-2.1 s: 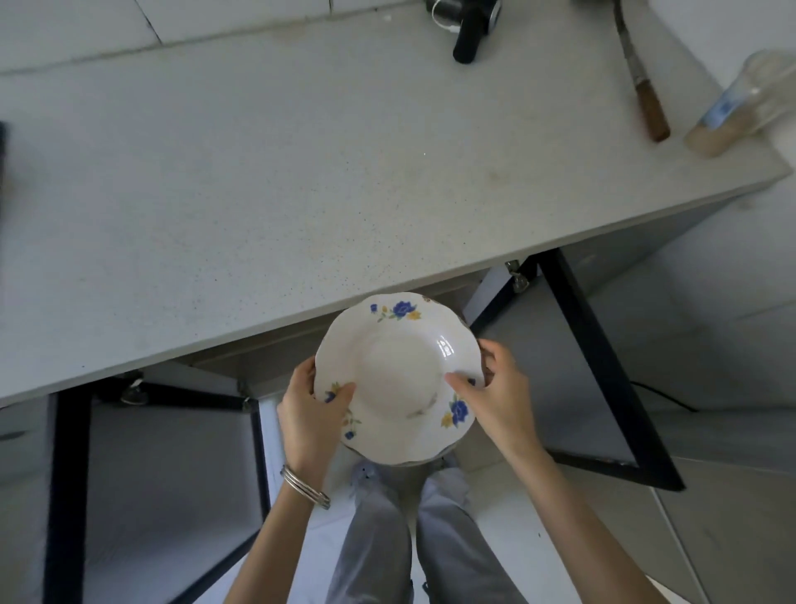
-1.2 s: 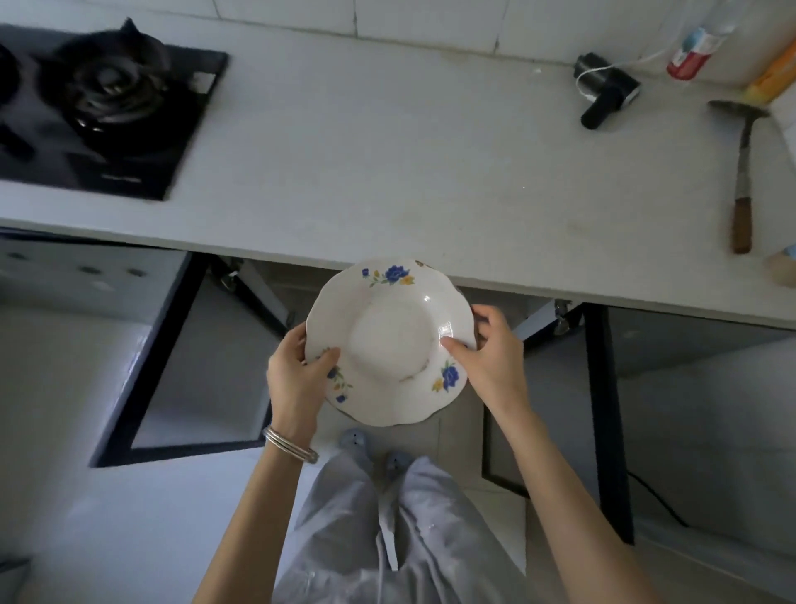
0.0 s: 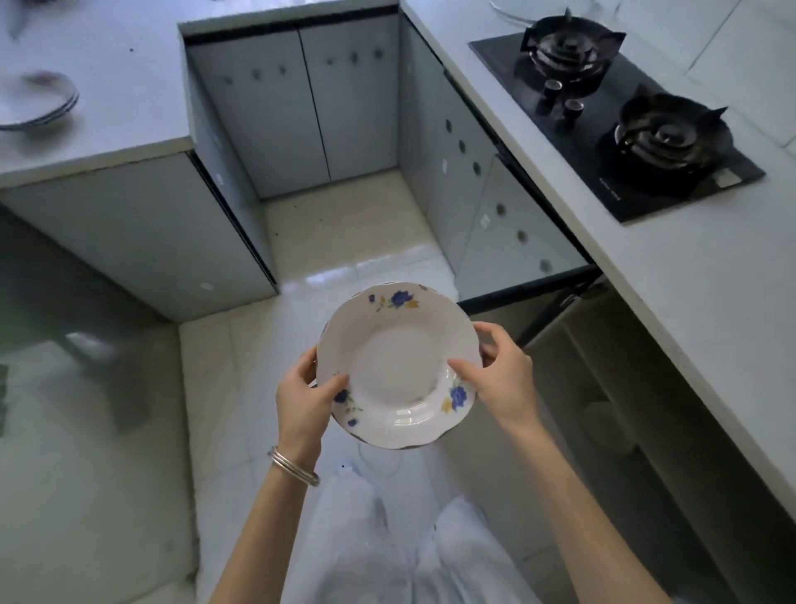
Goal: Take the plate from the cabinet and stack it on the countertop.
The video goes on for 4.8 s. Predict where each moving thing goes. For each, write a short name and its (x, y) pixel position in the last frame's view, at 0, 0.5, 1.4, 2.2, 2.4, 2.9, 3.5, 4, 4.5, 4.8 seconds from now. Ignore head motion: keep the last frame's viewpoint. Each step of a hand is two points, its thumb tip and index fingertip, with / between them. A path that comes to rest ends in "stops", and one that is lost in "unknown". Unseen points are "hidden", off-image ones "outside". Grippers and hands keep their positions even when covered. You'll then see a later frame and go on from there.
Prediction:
scalloped white plate with blue flowers: (398, 365) (262, 316) (176, 203) (136, 148) (102, 128) (36, 98) (31, 84) (21, 90) (27, 98) (31, 99)
left hand: (346, 377)/(334, 339) (209, 333)/(193, 299) (131, 228)/(101, 206) (97, 171)/(61, 158) (61, 149)/(27, 135) outside outside outside outside outside
right hand: (449, 362)/(466, 328) (305, 308)/(322, 276) (218, 184)/(210, 155) (174, 129)/(159, 102) (137, 108)/(124, 81) (72, 79)/(65, 55) (58, 66)/(57, 51) (53, 75)/(49, 66) (55, 79)/(51, 70) (55, 82)/(57, 70)

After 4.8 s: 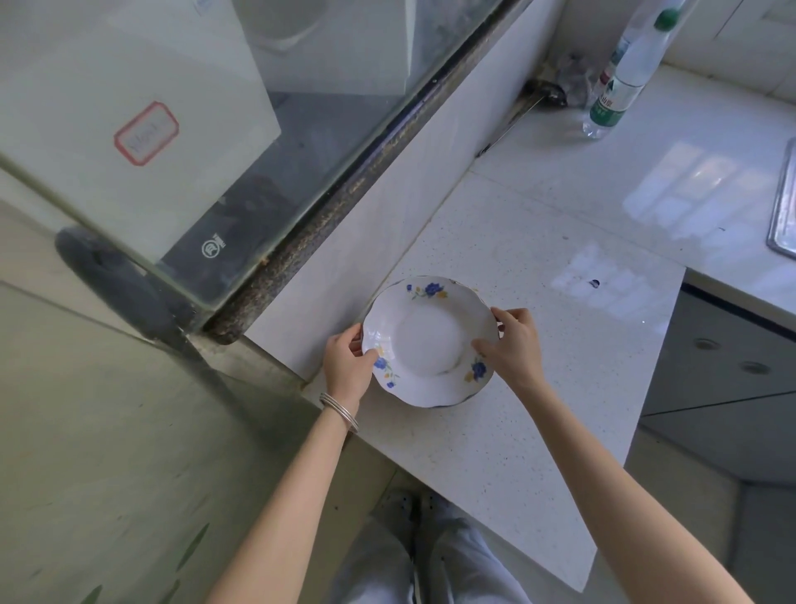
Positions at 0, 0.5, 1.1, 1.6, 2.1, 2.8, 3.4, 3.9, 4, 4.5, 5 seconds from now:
left hand: (377, 352)/(371, 328) (438, 344)/(431, 304) (588, 500)/(613, 452) outside outside unknown
right hand: (475, 341)/(491, 311) (533, 349)/(553, 312) (647, 565)/(711, 552) outside outside unknown

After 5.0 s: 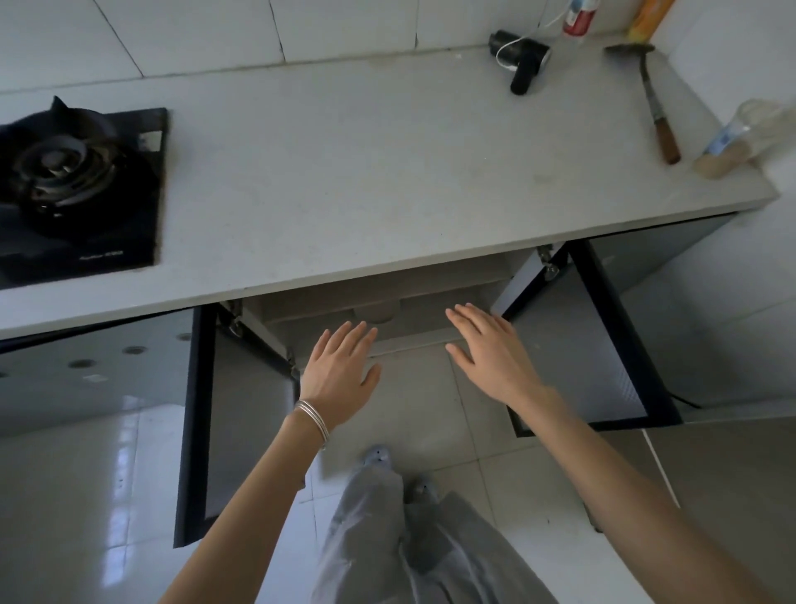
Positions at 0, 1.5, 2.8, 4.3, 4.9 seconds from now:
round white plate with pink flowers: (376, 310) (376, 310) (382, 334) (384, 348) (403, 350)
left hand: (379, 362)/(371, 329) (372, 351)/(368, 339) (375, 353)/(378, 352) (364, 355)/(362, 340) (381, 353)/(374, 338)
right hand: (449, 343)/(450, 308) (401, 345)/(398, 332) (398, 348)/(392, 347) (403, 346)/(404, 339) (425, 352)/(425, 340)

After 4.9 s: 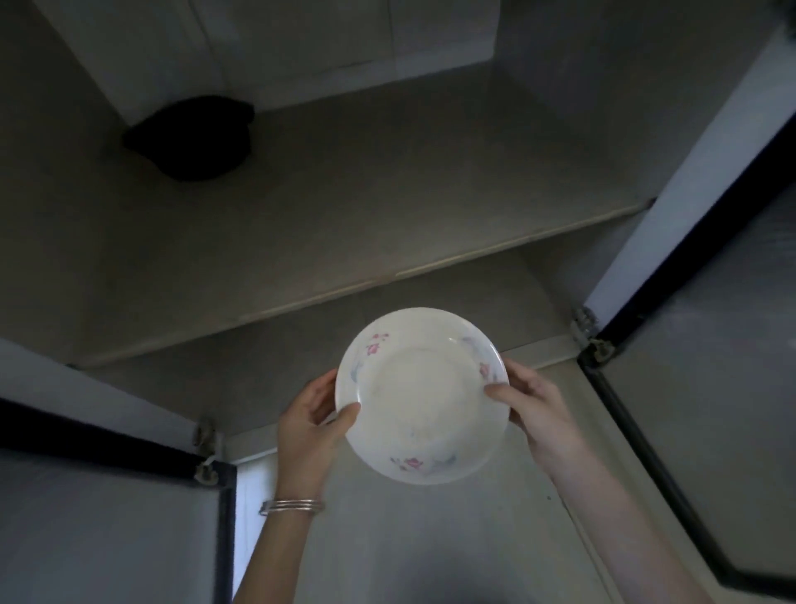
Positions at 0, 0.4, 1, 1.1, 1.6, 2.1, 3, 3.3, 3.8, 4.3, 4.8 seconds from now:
left hand: (365, 412)/(346, 374) (307, 354)/(286, 222) unknown
right hand: (482, 397)/(475, 365) outside/(691, 240) unknown

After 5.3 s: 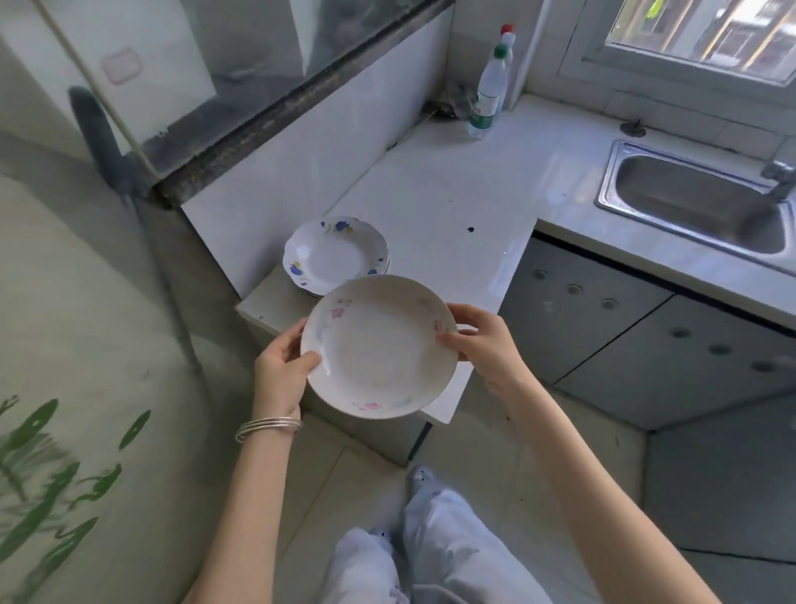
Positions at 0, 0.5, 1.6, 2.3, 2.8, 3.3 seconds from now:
round white plate with pink flowers: (379, 346) (376, 279) (330, 260) (340, 257) (338, 250) (336, 251)
left hand: (316, 363)/(311, 321) (322, 295)/(311, 271) (282, 282)/(282, 250) (292, 274)/(290, 256) stops
right hand: (439, 333)/(433, 309) (427, 261)/(417, 241) (362, 242)/(369, 238) (373, 239)/(378, 235) (381, 246)/(381, 230) (379, 247)/(377, 230)

